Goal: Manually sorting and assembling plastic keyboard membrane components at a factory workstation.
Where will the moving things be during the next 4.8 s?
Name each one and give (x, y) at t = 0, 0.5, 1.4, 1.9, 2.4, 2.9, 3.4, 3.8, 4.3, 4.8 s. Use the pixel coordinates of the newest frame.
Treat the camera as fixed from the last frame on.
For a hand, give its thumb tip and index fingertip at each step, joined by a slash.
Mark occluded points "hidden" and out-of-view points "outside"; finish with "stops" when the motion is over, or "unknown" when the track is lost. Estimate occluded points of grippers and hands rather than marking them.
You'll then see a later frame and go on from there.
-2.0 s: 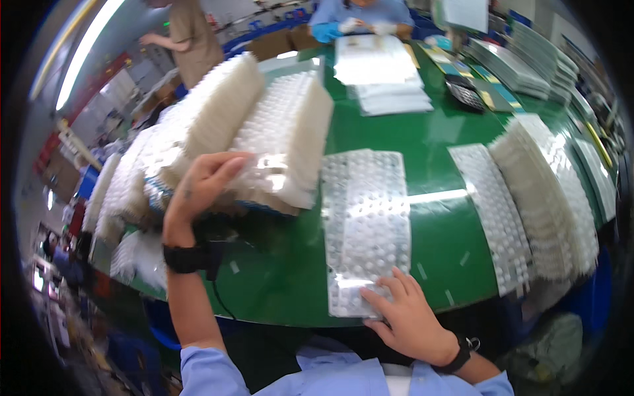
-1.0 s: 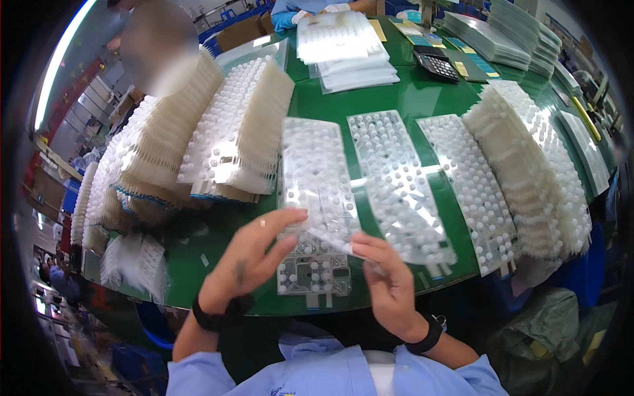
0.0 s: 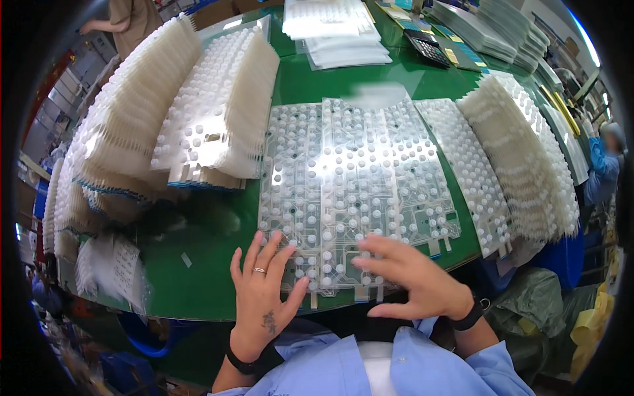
clear keyboard membrane with white domes: (420, 170) (412, 154) (420, 178) (440, 167) (444, 169) (428, 171) (417, 172) (434, 183) stops
clear keyboard membrane with white domes: (359, 193) (364, 179) stops
small clear sticker backing sheet: (126, 269) (126, 269) (126, 269) (126, 269) (126, 269) (126, 269) (121, 262) (408, 276) (412, 306) (424, 312)
left hand: (305, 286)/(296, 250) (359, 295)/(359, 260) (342, 292)/(336, 246) (343, 287)/(336, 246) (341, 283)/(337, 243) (285, 288)/(272, 241) (120, 282)/(113, 276) (396, 319)/(394, 283) (399, 305)/(405, 280) (405, 311)/(407, 296)
right hand: (378, 299)/(362, 262) (427, 235)/(425, 200) (419, 270)/(425, 233) (493, 235)/(483, 226) (440, 250)/(437, 248) (404, 271)/(402, 236) (414, 273)/(410, 240) (428, 271)/(404, 258) (427, 306)/(433, 281) (439, 313)/(442, 299)

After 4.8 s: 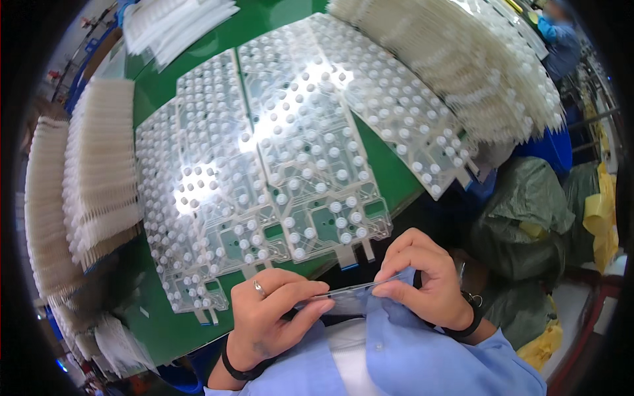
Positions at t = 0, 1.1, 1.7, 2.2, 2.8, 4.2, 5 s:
clear keyboard membrane with white domes: (302, 139) (302, 139) (302, 139) (302, 139) (302, 139) (308, 145) (314, 153)
small clear sticker backing sheet: (352, 297) (362, 278) (365, 273) (365, 273) (365, 273) (346, 285) (349, 293)
left hand: (326, 302)/(319, 286) (350, 288)/(338, 276) (352, 292)/(341, 278) unknown
right hand: (375, 292)/(374, 272) (387, 210)/(385, 206) (386, 206)/(384, 203) (387, 207)/(384, 205) (387, 216)/(382, 205) (409, 263)/(414, 250) (389, 200)/(389, 196)

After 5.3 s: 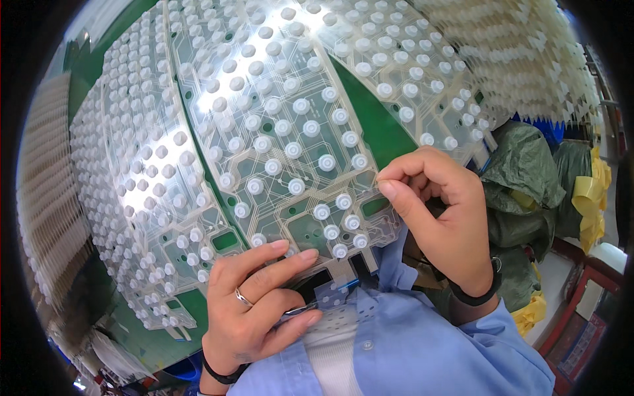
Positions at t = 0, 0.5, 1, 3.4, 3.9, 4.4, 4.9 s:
small clear sticker backing sheet: (335, 307) (336, 307) (337, 307) (353, 305) (351, 297) (332, 323) (326, 320)
right hand: (385, 187)/(386, 179) (383, 187)/(384, 179) (383, 185)/(387, 166) (370, 280)/(358, 257) (385, 271)/(386, 265) (349, 219)/(344, 213) (322, 212)/(316, 206)

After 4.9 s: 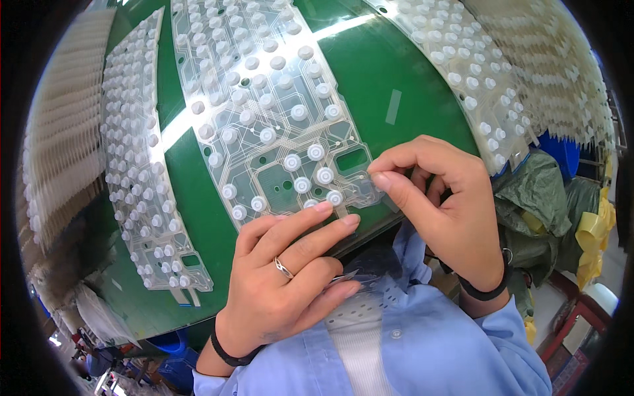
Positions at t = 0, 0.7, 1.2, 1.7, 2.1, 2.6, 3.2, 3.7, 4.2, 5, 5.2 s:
clear keyboard membrane with white domes: (135, 158) (135, 158) (135, 158) (135, 158) (135, 158) (135, 158) (135, 158) (135, 158) (135, 158) (163, 147) (181, 159)
clear keyboard membrane with white domes: (260, 99) (260, 99) (260, 99) (260, 99) (260, 99) (260, 95) (268, 94) (309, 72) stops
small clear sticker backing sheet: (362, 295) (363, 295) (364, 293) (365, 292) (346, 296) (347, 279) (344, 292) (346, 291) (348, 291) (330, 291) (326, 317)
left hand: (348, 285)/(324, 276) (349, 283)/(324, 276) (348, 284)/(323, 276) (348, 282)/(323, 275) (325, 280)/(302, 282) (317, 261)/(293, 269) (327, 291)/(297, 286) unknown
right hand: (385, 177)/(380, 171) (385, 179)/(380, 168) (388, 190)/(379, 168) (385, 159)/(395, 111) (374, 297)/(374, 258) (431, 217)/(436, 210) (385, 171)/(385, 165) (388, 170)/(387, 163) (387, 172)/(389, 164) (338, 291)/(318, 258) (318, 315)/(302, 307)

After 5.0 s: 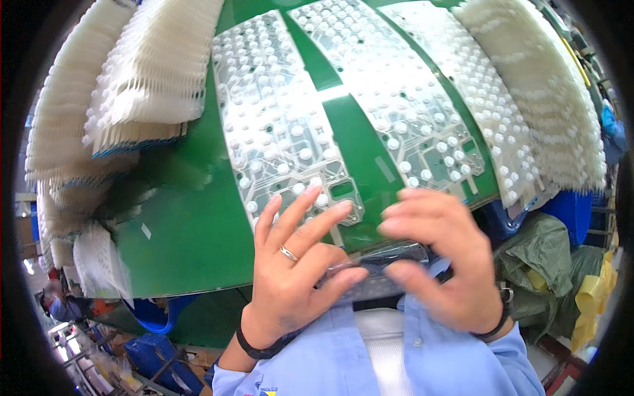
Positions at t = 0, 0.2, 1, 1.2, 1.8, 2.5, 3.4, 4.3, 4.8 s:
clear keyboard membrane with white domes: (277, 119) (289, 134) (289, 134) (289, 134) (289, 134) (289, 134) (289, 134) (300, 136) (298, 139)
small clear sticker backing sheet: (381, 272) (381, 286) (368, 273) (368, 272) (369, 270) (366, 272) (360, 288) (355, 287) (353, 288)
left hand: (355, 269)/(333, 266) (372, 283)/(344, 276) (346, 288)/(323, 278) (347, 290)/(323, 279) (344, 288)/(319, 283) (346, 291)/(319, 278) (354, 292)/(340, 283) (337, 298)/(313, 290) unknown
right hand: (398, 261)/(399, 223) (377, 281)/(376, 261) (377, 202)/(378, 198) (377, 203)/(380, 199) (378, 204)/(378, 198) (379, 220)/(384, 157) (384, 282)/(383, 268) (385, 196)/(386, 191) (384, 197)/(385, 192)

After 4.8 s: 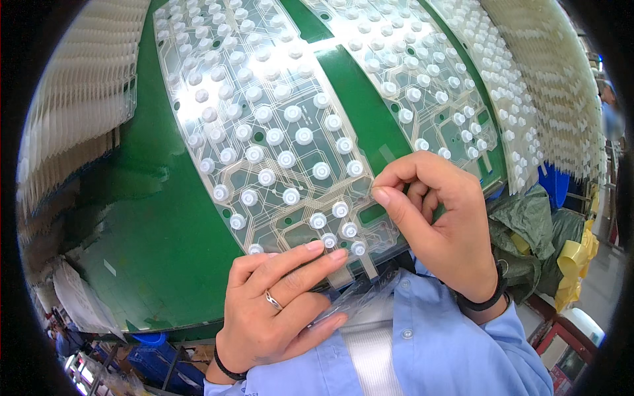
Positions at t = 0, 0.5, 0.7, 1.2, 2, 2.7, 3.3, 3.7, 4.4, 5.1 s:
clear keyboard membrane with white domes: (263, 126) (263, 126) (263, 126) (282, 111) (338, 109) (524, 37) (524, 37) (524, 37) (524, 37) hidden
clear keyboard membrane with white domes: (416, 69) (416, 69) (416, 69) (400, 26) (537, 87) hidden hidden hidden hidden hidden
small clear sticker backing sheet: (356, 302) (355, 304) (355, 304) (381, 299) (416, 295) (355, 306) (312, 267) (312, 271) (342, 276) (389, 297)
clear keyboard membrane with white domes: hidden hidden hidden hidden hidden hidden hidden hidden (179, 102) (149, 110)
clear keyboard membrane with white domes: hidden hidden hidden hidden hidden hidden hidden hidden outside (304, 45)
right hand: (384, 195)/(386, 190) (377, 198)/(381, 192) (386, 195)/(396, 144) (519, 207)/(526, 181) (432, 234)/(426, 213) (578, 177)/(609, 162) (51, 162)/(49, 125) unknown

